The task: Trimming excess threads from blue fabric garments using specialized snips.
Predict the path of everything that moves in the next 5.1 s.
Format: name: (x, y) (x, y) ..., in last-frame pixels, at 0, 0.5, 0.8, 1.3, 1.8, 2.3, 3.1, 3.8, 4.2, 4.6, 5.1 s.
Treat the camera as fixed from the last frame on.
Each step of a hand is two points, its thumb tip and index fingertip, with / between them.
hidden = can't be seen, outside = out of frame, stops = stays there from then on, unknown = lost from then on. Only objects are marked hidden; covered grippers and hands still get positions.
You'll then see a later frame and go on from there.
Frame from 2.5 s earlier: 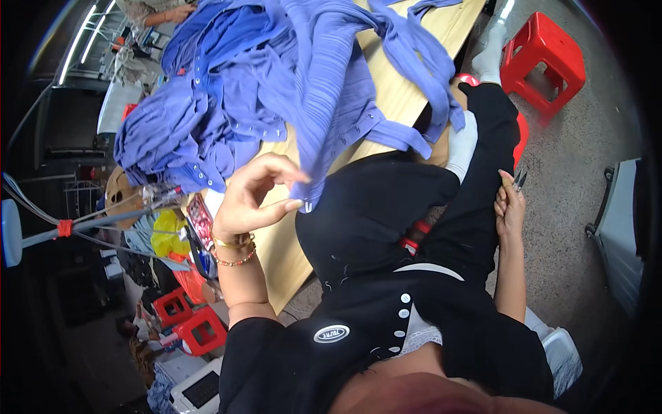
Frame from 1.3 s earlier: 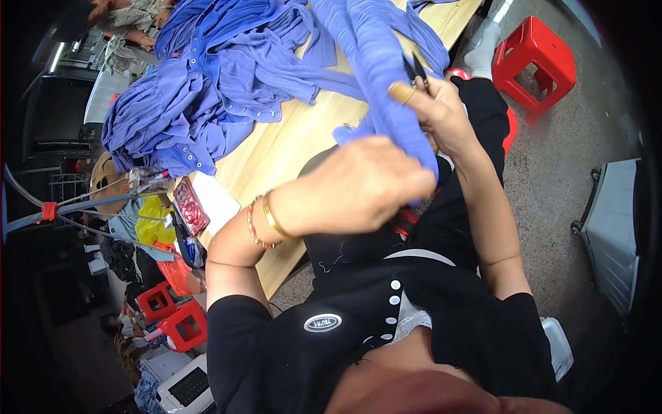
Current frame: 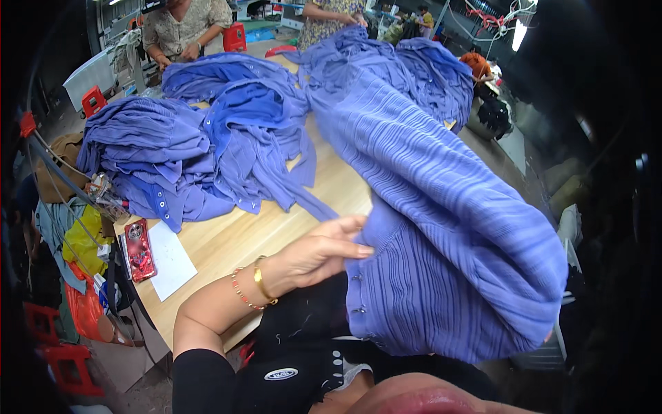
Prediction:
blue ribbed garment with hooks: (445, 228) (346, 254) (337, 243) (333, 257) (337, 245) (339, 253) (336, 251) (321, 263) (326, 256) (327, 254) (337, 246)
black thread snips: hidden hidden hidden (391, 329) (410, 256) (404, 248) (365, 226) (383, 277) (396, 206) (386, 203) (395, 184)
left hand: (367, 251)/(384, 224) (259, 274)/(256, 264) (277, 247)/(273, 239) (362, 144)/(363, 142) (296, 222)/(300, 209) (333, 225)/(326, 220) (337, 137)/(333, 139) (344, 114)/(343, 107) (343, 108)/(341, 109) (338, 110)/(332, 103) (323, 239)/(323, 233)
right hand: (508, 250)/(483, 197) (452, 223)/(440, 210) (405, 274)/(408, 273) (393, 347)/(394, 328) (400, 270)/(398, 273) (392, 252)/(386, 256) (356, 226)/(349, 220) (361, 275)/(360, 265) (383, 202)/(377, 199) (375, 198)/(371, 197) (382, 180)/(379, 182)

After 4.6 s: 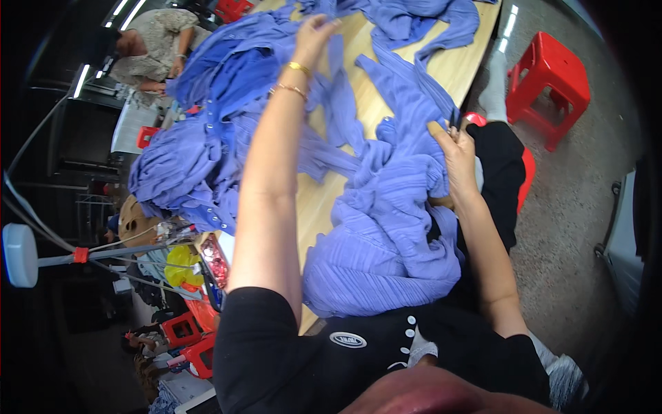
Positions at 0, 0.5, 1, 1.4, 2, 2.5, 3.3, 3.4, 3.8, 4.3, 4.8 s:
blue ribbed garment with hooks: (388, 217) (394, 209) (388, 235) (370, 258) (416, 223) (392, 253) (401, 240) (400, 244) (377, 267) (349, 279) (352, 280)
black thread snips: (455, 126) (458, 98) (437, 190) (402, 281) (486, 212) (479, 225) (450, 223) (444, 224) (424, 237) (361, 263) (352, 268)
left hand: (343, 23)/(335, 16) (354, 226)/(364, 205) (322, 238)/(335, 220) (309, 252)/(322, 234) (297, 263)/(303, 246) (340, 295)/(317, 271) (317, 283)/(311, 276) (335, 283)/(326, 274) (340, 280)/(336, 272) (309, 272)/(309, 264) (316, 256)/(318, 252)
right hand: (436, 125)/(432, 122) (435, 97)/(433, 101) (423, 112)/(428, 99) (387, 287)/(387, 269) (465, 246)/(465, 227) (457, 255)/(456, 230) (432, 247)/(430, 212) (432, 249)/(428, 214) (410, 264)/(409, 214) (370, 273)/(355, 247) (360, 275)/(343, 258)

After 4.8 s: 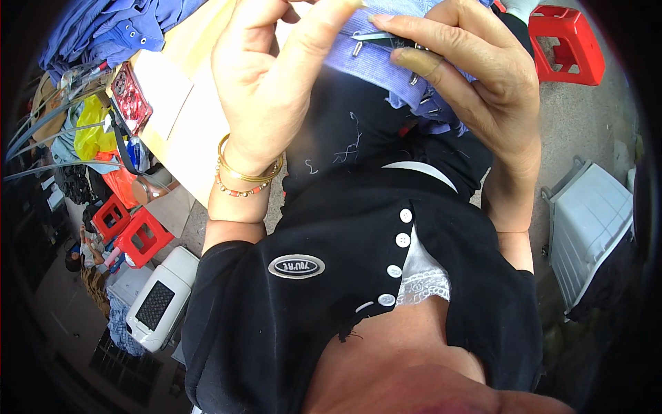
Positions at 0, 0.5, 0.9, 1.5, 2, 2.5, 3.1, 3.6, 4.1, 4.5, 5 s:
blue ribbed garment with hooks: (388, 64) (404, 61) (365, 51) (376, 56) (386, 72) (380, 77) (371, 97) (359, 75) (348, 82) (385, 75) (383, 77)
black thread snips: (395, 40) (422, 29) (443, 22) (427, 31) (424, 38) (415, 73) (390, 81) (397, 61) (357, 52) (411, 55) (459, 63)
left hand: (319, 12)/(322, 5) (345, 36)/(340, 15) (237, 34)/(248, 16) (297, 63)/(294, 32) (332, 64)/(336, 37) (332, 61)/(326, 46) (341, 72)/(323, 62) (281, 61)/(287, 51) (292, 53)/(300, 45) (274, 35)/(279, 19) (265, 35)/(250, 10)
right hand: (400, 60)/(387, 15) (419, 24)/outside (424, 44)/outside (419, 56)/(414, 7) (414, 59)/(413, 14) (412, 99)/(400, 39) (399, 102)/(371, 46) (396, 90)/(381, 33) (380, 70)/(352, 19) (423, 36)/outside (439, 84)/(447, 37)

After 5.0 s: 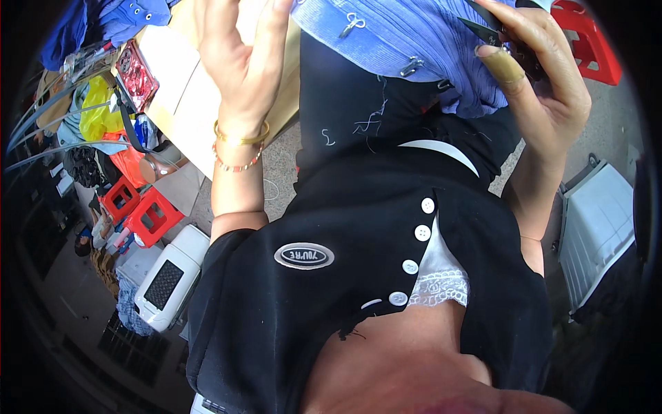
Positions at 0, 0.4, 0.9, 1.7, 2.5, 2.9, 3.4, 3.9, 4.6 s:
blue ribbed garment with hooks: (414, 39) (422, 36) (403, 1) outside (411, 6) (399, 4) (450, 3) (434, 3) (431, 12)
black thread snips: (494, 33) (514, 11) outside outside outside outside outside (475, 12) (460, 14)
left hand: outside outside (255, 4)/outside (265, 26)/(257, 11) (324, 7)/outside outside outside outside outside
right hand: (473, 53)/(482, 5) (468, 3)/outside unknown

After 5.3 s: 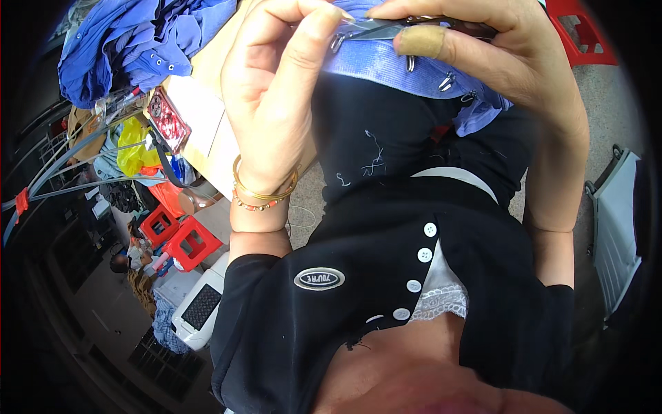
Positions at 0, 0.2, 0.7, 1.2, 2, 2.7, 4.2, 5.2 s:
blue ribbed garment with hooks: (383, 57) (384, 58) (404, 53) (380, 74) (388, 70) (407, 73) (391, 70) (394, 63)
black thread snips: (398, 29) (397, 29) (463, 23) (464, 39) (428, 83) (465, 50) (437, 75) hidden
left hand: (316, 22)/(320, 7) (329, 18)/(333, 8) (305, 73)/(299, 50) (283, 105)/(265, 77) (348, 78)/(338, 67) (361, 114)/(344, 91) (340, 71)/(335, 51) (298, 83)/(282, 72)
right hand: (407, 47)/(392, 9) (407, 46)/(393, 12) (457, 39)/outside (464, 65)/(445, 20) (437, 107)/(411, 45) (444, 59)/(437, 12) (442, 99)/(436, 43) outside

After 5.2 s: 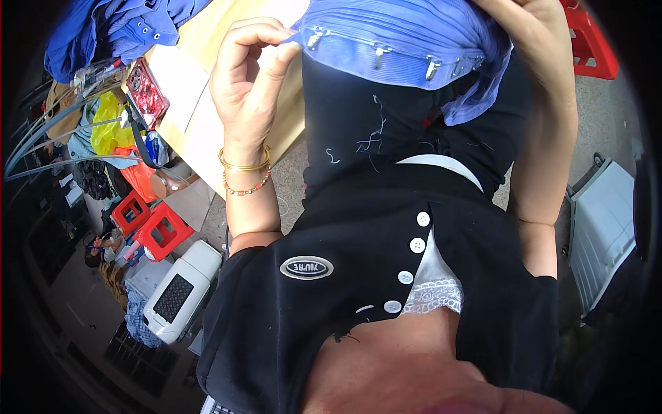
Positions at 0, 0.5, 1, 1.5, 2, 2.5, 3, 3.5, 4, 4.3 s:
blue ribbed garment with hooks: (403, 36) (405, 20) (417, 17) (401, 8) (389, 17) (435, 32) (442, 24) (434, 28) (438, 23) (445, 23)
black thread snips: hidden hidden (482, 39) (428, 33) (460, 15) (489, 43) (470, 53) stops
left hand: (296, 49)/(281, 35) (284, 23)/outside (348, 12)/outside (350, 24)/(344, 10) (360, 125)/(337, 104) (401, 53)/(419, 20) (415, 21)/(416, 12) outside (403, 26)/(423, 13) (420, 22)/(419, 14)
right hand: outside outside (477, 62)/(468, 9) (437, 50)/(430, 1) (456, 42)/outside (477, 58)/(484, 17) (472, 75)/(476, 30) (470, 69)/(474, 28) stops

